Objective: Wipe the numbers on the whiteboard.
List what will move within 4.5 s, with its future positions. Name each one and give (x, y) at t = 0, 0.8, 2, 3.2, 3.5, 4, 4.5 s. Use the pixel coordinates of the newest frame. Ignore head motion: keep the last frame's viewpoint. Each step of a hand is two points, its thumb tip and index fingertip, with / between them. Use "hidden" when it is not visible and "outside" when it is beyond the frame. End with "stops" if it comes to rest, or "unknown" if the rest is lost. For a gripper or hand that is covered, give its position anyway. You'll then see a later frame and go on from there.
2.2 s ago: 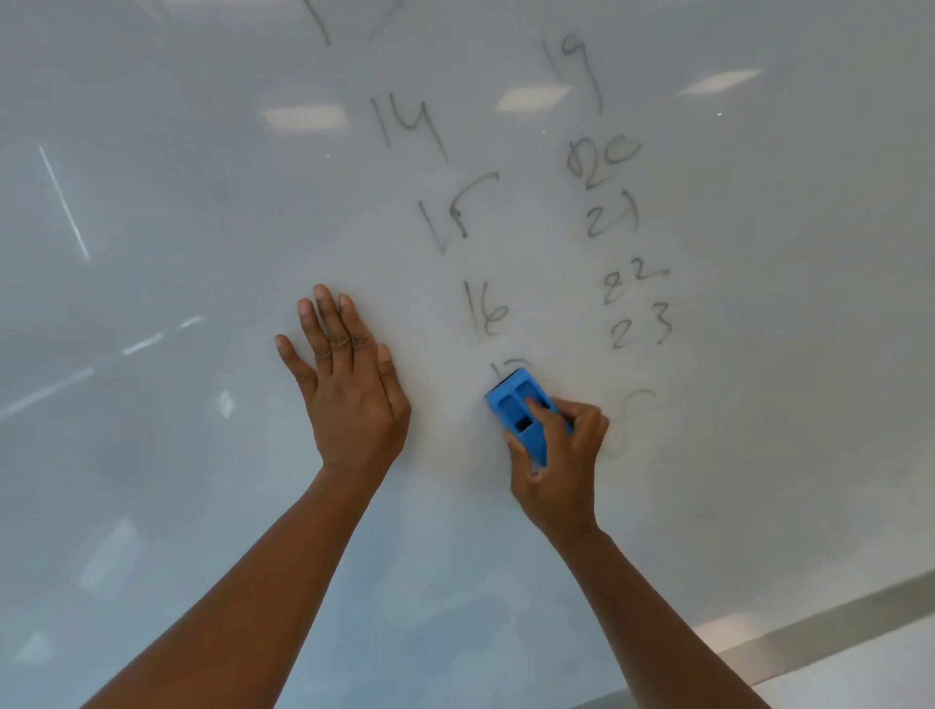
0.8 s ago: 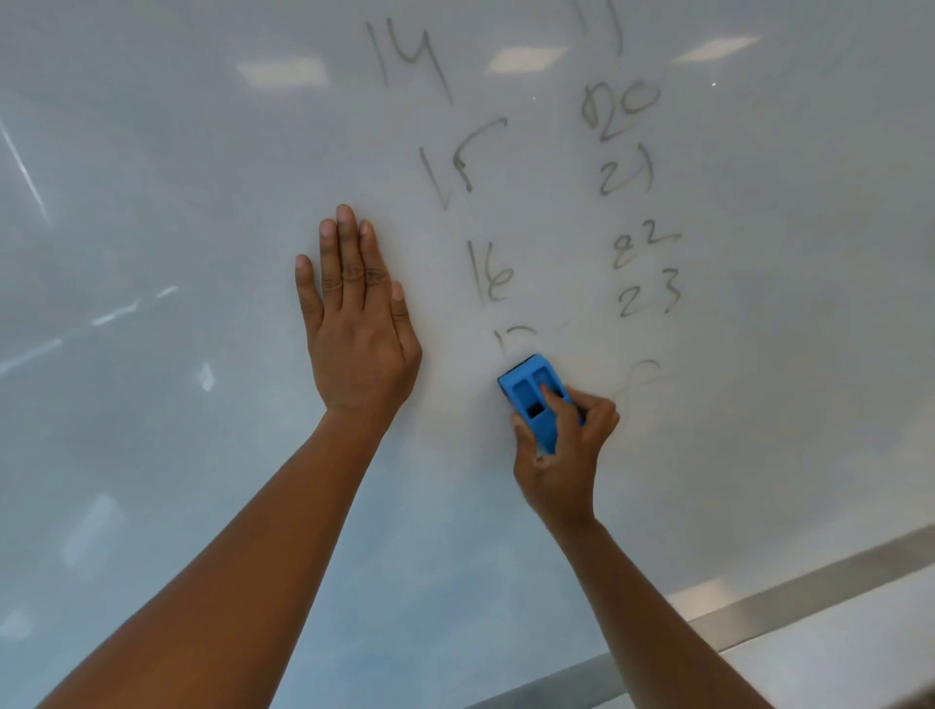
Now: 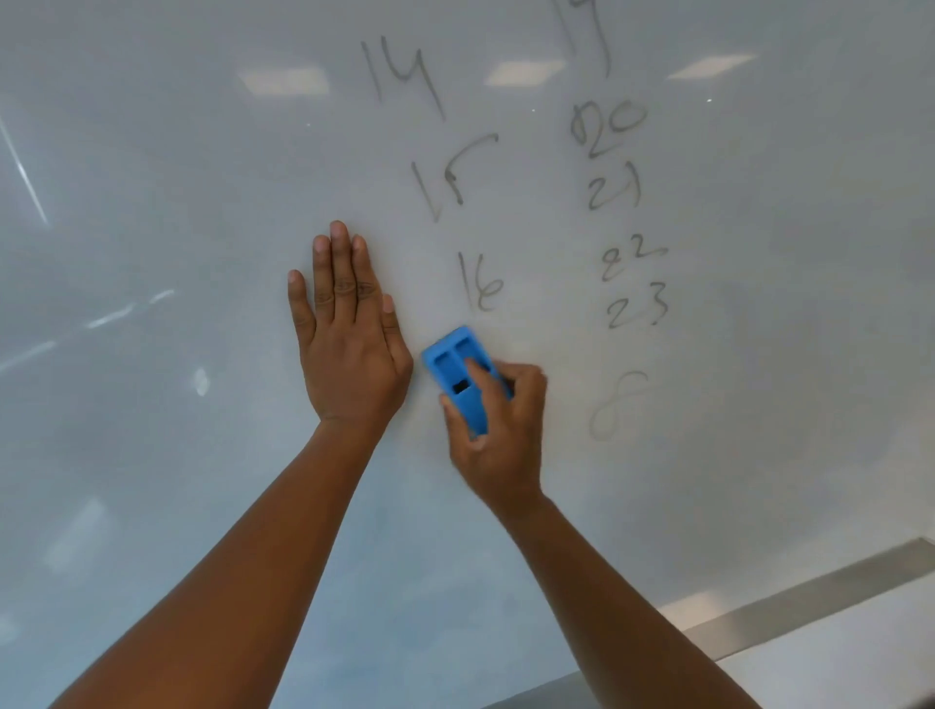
blue whiteboard eraser: (467, 379) (513, 328) (487, 142) (327, 23) outside outside outside
left hand: (374, 294)/(341, 236) (369, 299)/(341, 241) (338, 175)/(301, 102) (258, 16)/outside (250, 21)/outside (250, 28)/outside (242, 33)/outside
right hand: (450, 395)/(477, 361) (490, 343)/(525, 312) (454, 157)/(502, 120) (311, 48)/(342, 2) outside outside outside

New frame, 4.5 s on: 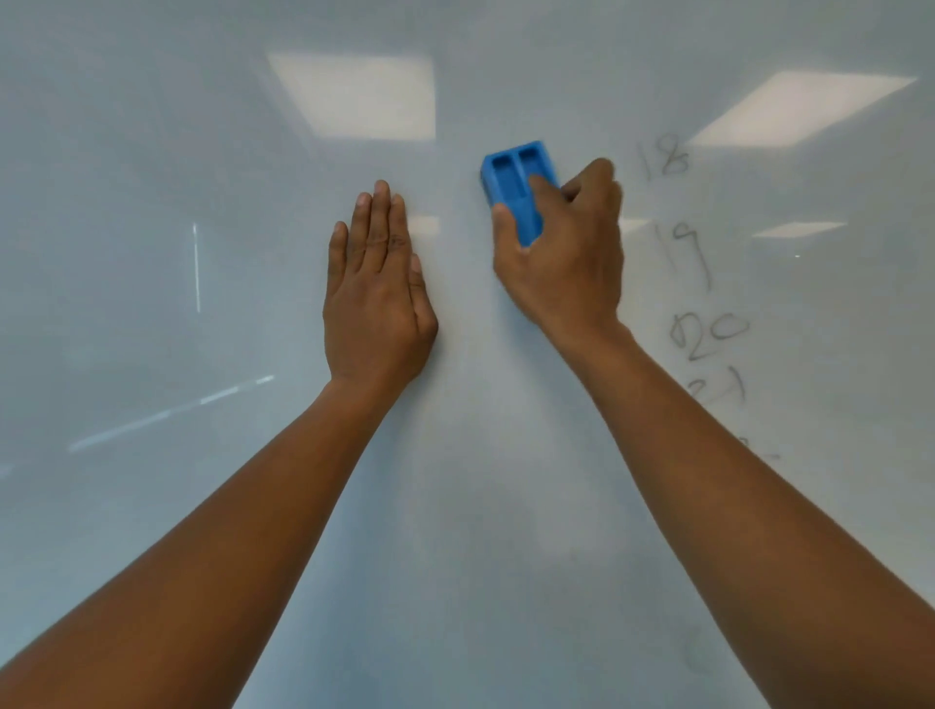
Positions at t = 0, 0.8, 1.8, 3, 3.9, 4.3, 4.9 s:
blue whiteboard eraser: (522, 193) (528, 336) (733, 460) (732, 245) (703, 206) (659, 191) (723, 256)
left hand: (400, 255)/(382, 195) (419, 306)/(396, 248) (543, 384)/(523, 324) (583, 263)/(562, 202) (580, 268)/(562, 205) (579, 271)/(558, 210) (579, 292)/(560, 230)
right hand: (499, 206)/(531, 190) (507, 358)/(538, 319) (708, 464)/(748, 441) (714, 254)/(741, 247) (687, 211)/(708, 210) (648, 204)/(666, 188) (710, 272)/(731, 251)

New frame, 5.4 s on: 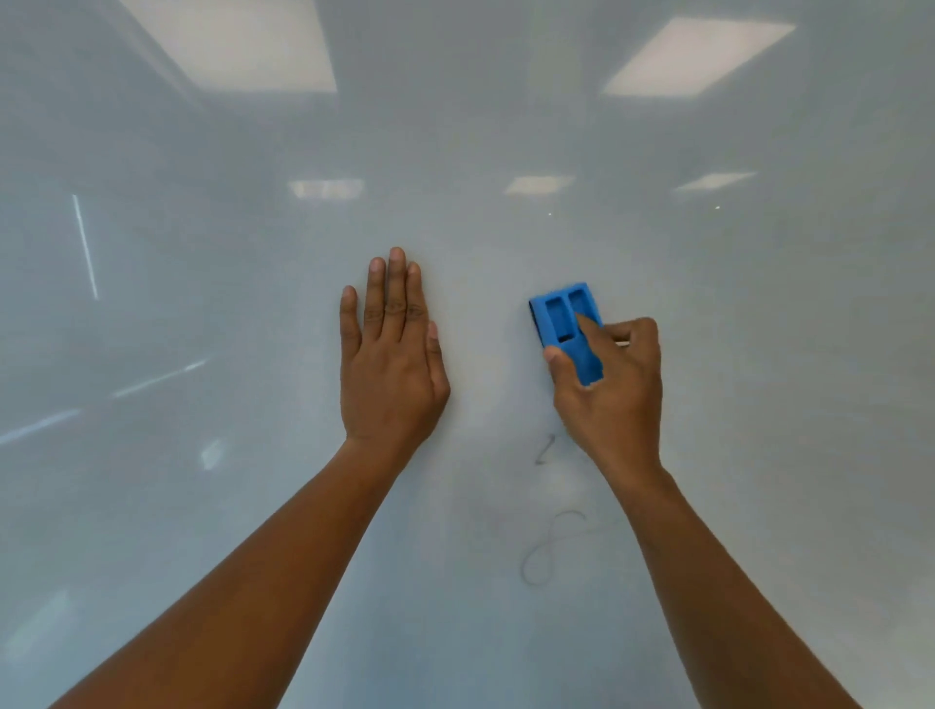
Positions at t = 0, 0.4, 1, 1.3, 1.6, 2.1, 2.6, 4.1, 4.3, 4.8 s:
blue whiteboard eraser: (571, 335) (560, 412) (541, 483) (616, 453) (560, 551) (492, 616) (476, 558) (330, 432) (150, 365) (108, 212)
left hand: (422, 323)/(400, 262) (431, 357)/(408, 302) (430, 371)/(407, 317) (429, 377)/(406, 323) (426, 380)/(406, 326) (425, 391)/(407, 338) (420, 400)/(404, 347) (21, 489)/outside (38, 449)/(8, 389) (17, 422)/outside
right hand: (555, 345)/(587, 313) (544, 428)/(568, 394) (522, 497)/(545, 460) (594, 459)/(625, 441) (547, 561)/(570, 528) (469, 634)/(497, 589) (456, 576)/(478, 538) (304, 434)/(343, 417) (121, 376)/(168, 342) (77, 229)/(130, 199)

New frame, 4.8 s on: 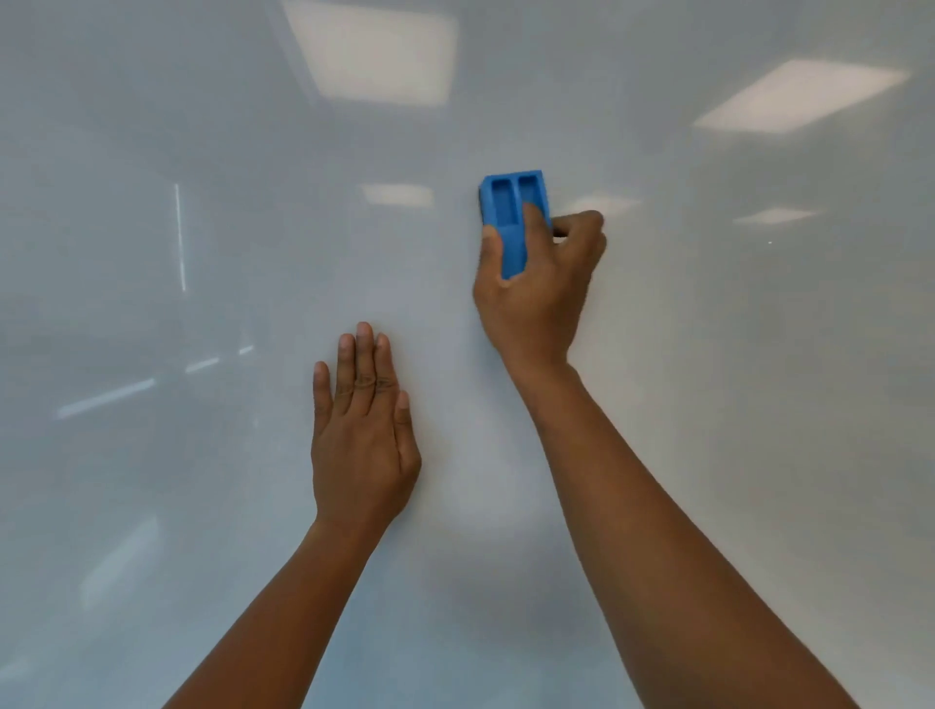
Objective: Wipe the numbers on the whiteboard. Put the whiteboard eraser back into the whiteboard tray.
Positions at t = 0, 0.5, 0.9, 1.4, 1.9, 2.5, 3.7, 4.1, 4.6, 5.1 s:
blue whiteboard eraser: (516, 224) (516, 207) (308, 399) (449, 477) (436, 615) (566, 413) (482, 665) outside outside outside
left hand: (391, 393)/(370, 336) (289, 428)/(273, 369) (258, 463)/(234, 408) (272, 473)/(243, 421) (286, 489)/(252, 439) (379, 478)/(349, 428) (472, 700)/(471, 614) outside outside outside
right hand: (493, 236)/(528, 214) (493, 211)/(528, 200) (296, 429)/(318, 380) (418, 481)/(456, 458) (414, 633)/(439, 589) (546, 420)/(577, 398) (462, 692)/(462, 639) outside outside outside

